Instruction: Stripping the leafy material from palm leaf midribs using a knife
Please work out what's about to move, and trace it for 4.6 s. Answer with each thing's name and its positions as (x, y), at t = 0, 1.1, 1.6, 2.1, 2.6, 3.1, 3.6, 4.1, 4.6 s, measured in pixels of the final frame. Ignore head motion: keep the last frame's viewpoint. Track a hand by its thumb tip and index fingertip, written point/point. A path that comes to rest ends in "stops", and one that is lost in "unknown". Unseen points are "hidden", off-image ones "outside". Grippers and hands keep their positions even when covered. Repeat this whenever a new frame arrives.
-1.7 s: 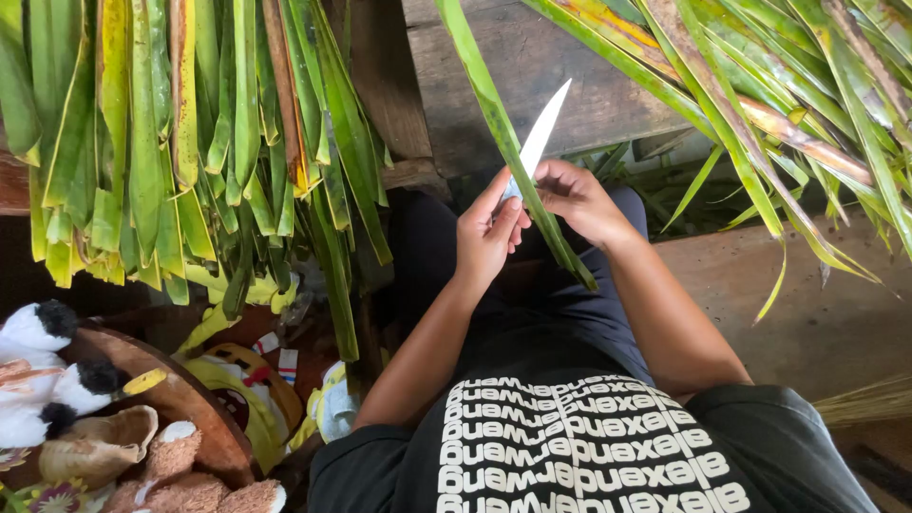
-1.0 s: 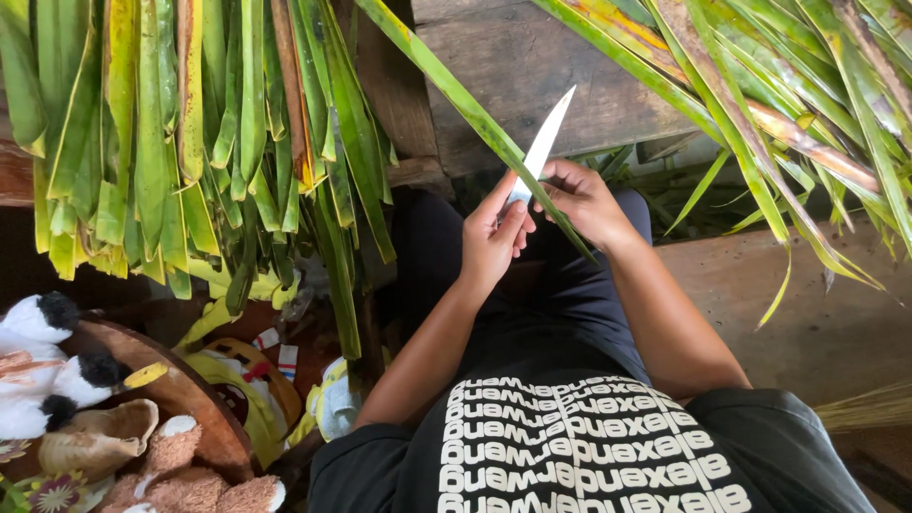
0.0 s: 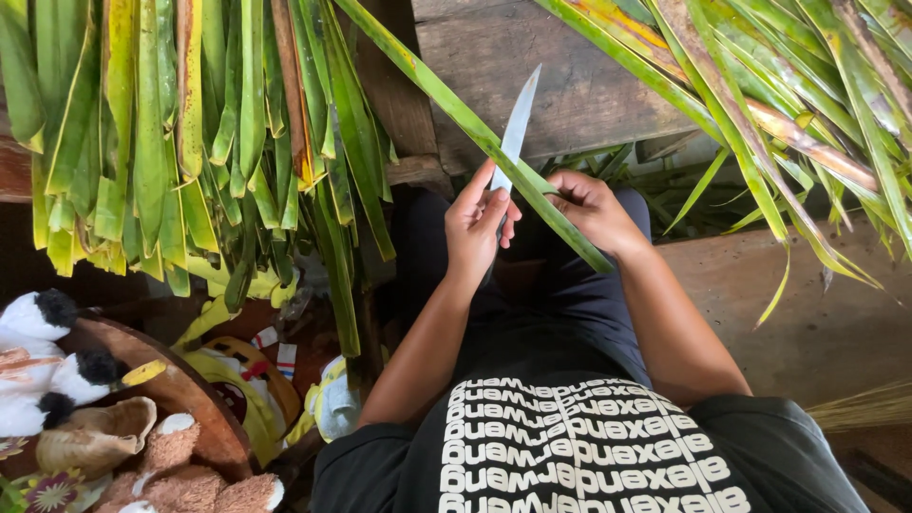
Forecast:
black-handled kitchen knife: (506, 162) (523, 164) (527, 167) (518, 159) (504, 155) (520, 152) (527, 150) (521, 149) (512, 145)
green palm leaflet with midrib: (482, 135) (487, 133) (493, 134) (491, 134) (483, 126) (494, 115) (505, 114) (503, 117) (497, 114)
left hand: (504, 194)/(490, 158) (515, 201)/(504, 165) (520, 203)/(509, 166) (513, 196)/(500, 159) (507, 182)/(492, 146) (519, 175)/(507, 136) (526, 174)/(513, 135) (520, 175)/(506, 136) (511, 169)/(494, 131)
right hand: (544, 205)/(542, 204) (527, 184)/(527, 182) (526, 188)/(529, 189) (529, 190)/(529, 189) (540, 184)/(533, 176) (544, 161)/(537, 153) (543, 150)/(537, 146) (541, 161)/(540, 157) (545, 167)/(544, 164)

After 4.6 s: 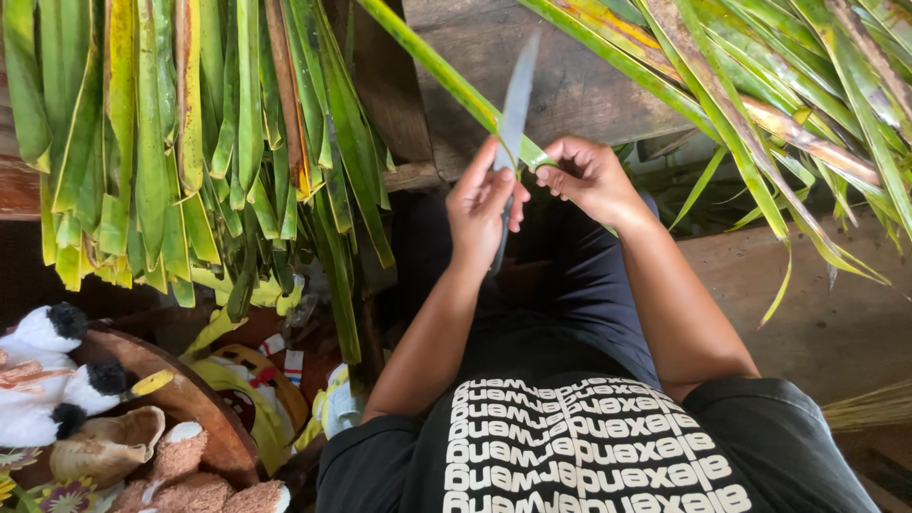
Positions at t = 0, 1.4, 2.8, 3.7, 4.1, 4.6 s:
black-handled kitchen knife: (507, 151) (517, 154) (535, 162) (527, 159) (511, 151) (518, 158)
green palm leaflet with midrib: (492, 121) (513, 125) (530, 132) (525, 136) (515, 140) (518, 143)
left hand: (507, 175)/(489, 137) (516, 172)/(502, 128) (533, 182)/(521, 135) (527, 177)/(513, 131) (512, 169)/(497, 124) (519, 177)/(503, 131)
right hand: (541, 172)/(540, 169) (550, 170)/(553, 164) (545, 172)/(540, 163) (538, 163)/(530, 152) (527, 178)/(518, 169) (521, 163)/(514, 152)

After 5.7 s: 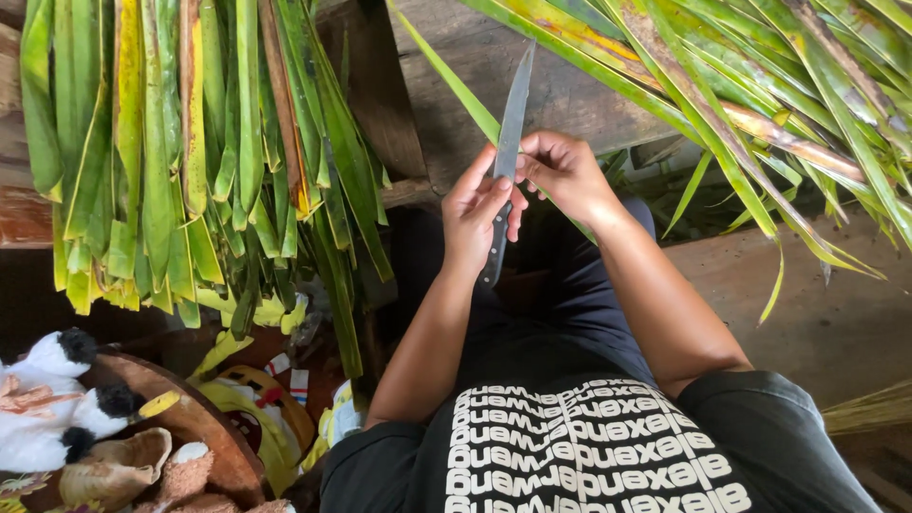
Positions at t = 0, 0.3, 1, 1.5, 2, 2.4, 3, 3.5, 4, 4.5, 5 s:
black-handled kitchen knife: (504, 165) (494, 156) (504, 165) (495, 162) (476, 153) (491, 161) (466, 145) (471, 145) (517, 166) (499, 167) (531, 195)
green palm leaflet with midrib: (524, 167) (515, 157) (515, 168) (512, 171) (505, 164) (516, 181) (516, 161) (514, 158) (532, 165) (524, 164) (526, 156)
left hand: (506, 184)/(490, 140) (494, 173)/(478, 130) (506, 181)/(490, 139) (497, 181)/(479, 140) (477, 171)/(458, 129) (493, 181)/(474, 138) (470, 161)/(447, 118) (476, 163)/(453, 122) (513, 190)/(488, 135) (500, 180)/(487, 129) (528, 210)/(516, 152)
right hand: (514, 162)/(514, 162) (523, 171)/(522, 172) (512, 166)/(509, 164) (506, 164)/(501, 157) (515, 180)/(510, 174) (498, 173)/(492, 169) (532, 178)/(527, 171) (531, 171)/(526, 174) (538, 171)/(530, 170) (537, 188)/(535, 189) (537, 176)/(535, 179)

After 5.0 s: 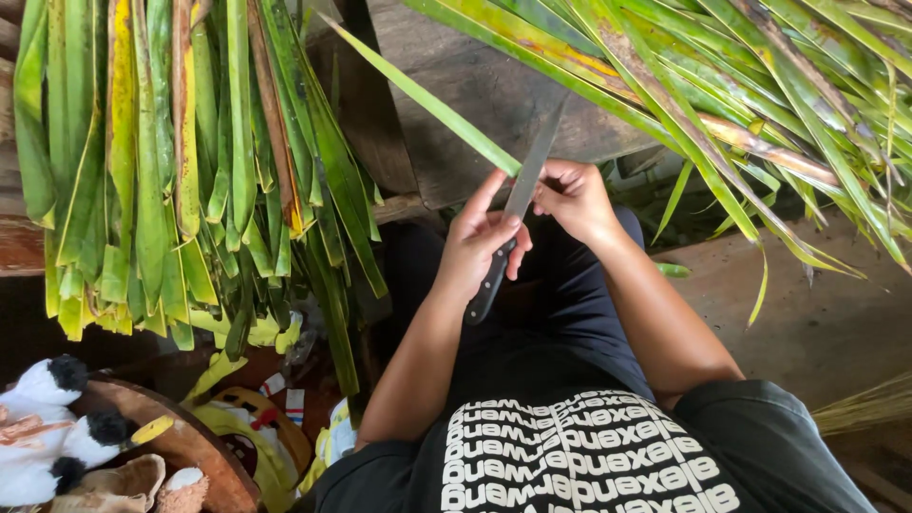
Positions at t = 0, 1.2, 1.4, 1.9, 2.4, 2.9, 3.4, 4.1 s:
black-handled kitchen knife: (517, 205) (510, 206) (509, 207) (509, 202) (485, 180) (480, 178) stops
green palm leaflet with midrib: (512, 167) (500, 166) (508, 175) (508, 166) (500, 175) (496, 182) (491, 183) (489, 187)
left hand: (515, 220)/(501, 163) (513, 207)/(505, 159) (513, 207)/(505, 159) (510, 209)/(501, 165) (490, 194)/(473, 150) (486, 188)/(469, 144) stops
right hand: (523, 186)/(522, 189) (520, 179)/(528, 191) (519, 180)/(523, 184) (522, 184)/(523, 183) (508, 189)/(509, 179) (504, 181)/(502, 178) (508, 196)/(491, 171) (531, 229)/(492, 168)

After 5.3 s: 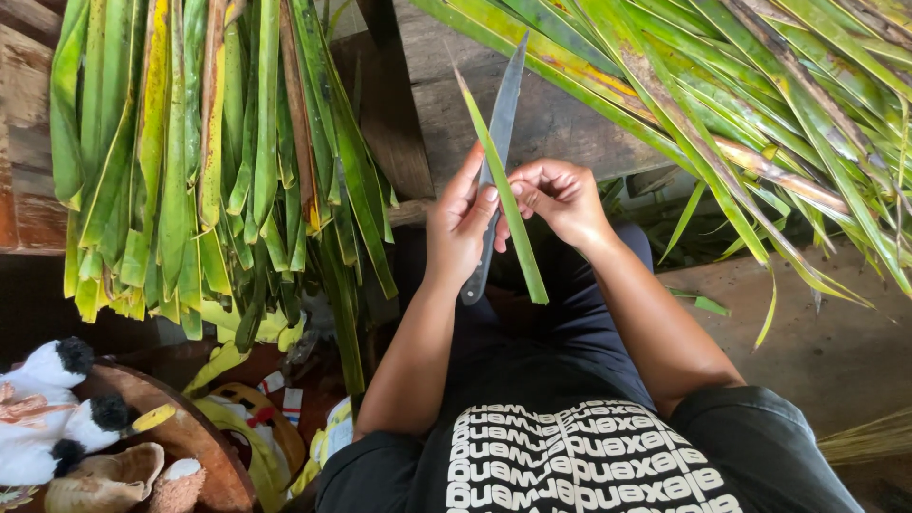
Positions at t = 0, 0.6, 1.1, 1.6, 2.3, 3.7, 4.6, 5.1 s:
black-handled kitchen knife: (490, 170) (489, 163) (514, 180) (524, 193) (512, 188) (515, 211) (529, 217) (528, 210)
green palm leaflet with midrib: (509, 200) (513, 200) (535, 176) (539, 183) (536, 185) (511, 170) (530, 170) (533, 174)
left hand: (496, 190)/(481, 141) (493, 190)/(478, 142) (517, 194)/(508, 147) (527, 207)/(522, 161) (510, 201)/(505, 161) (516, 221)/(508, 170) (526, 223)/(525, 173) (528, 219)/(523, 171)
right hand: (512, 188)/(509, 184) (526, 196)/(522, 189) (523, 184)/(520, 184) (533, 194)/(533, 205) (529, 206)/(526, 205) (541, 203)/(536, 207) (545, 183)/(550, 193) (542, 189)/(547, 191)

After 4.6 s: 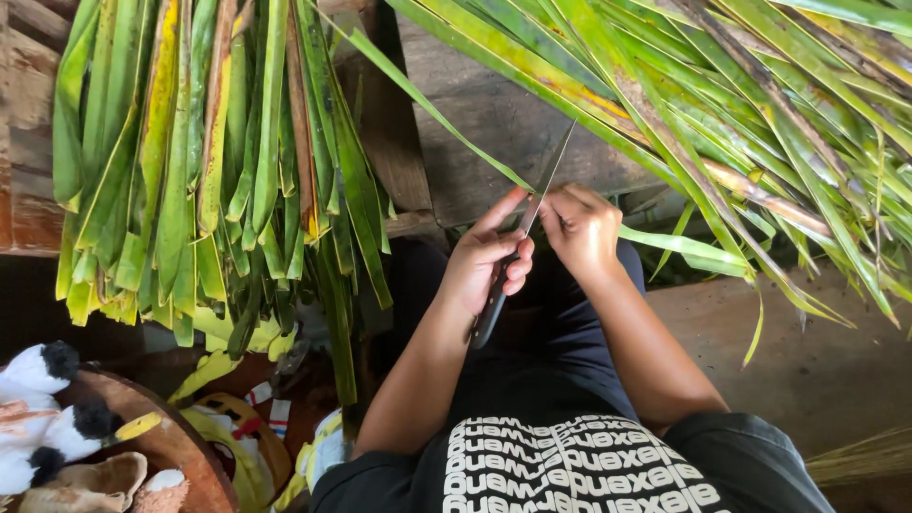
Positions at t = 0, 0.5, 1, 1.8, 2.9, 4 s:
black-handled kitchen knife: (523, 232) (522, 225) (508, 207) (514, 196) (526, 207) (506, 213)
green palm leaflet with midrib: (524, 187) (528, 191) (524, 192) (527, 188) (542, 200) (520, 221)
left hand: (520, 238)/(520, 190) (522, 234)/(518, 187) (510, 216)/(499, 175) (514, 215)/(505, 166) (524, 230)/(515, 184) (508, 229)/(497, 189)
right hand: (539, 200)/(544, 209) (536, 205)/(540, 207) (534, 212)/(539, 217) (533, 200)/(533, 202) (547, 214)/(551, 213) (523, 235)/(513, 231)

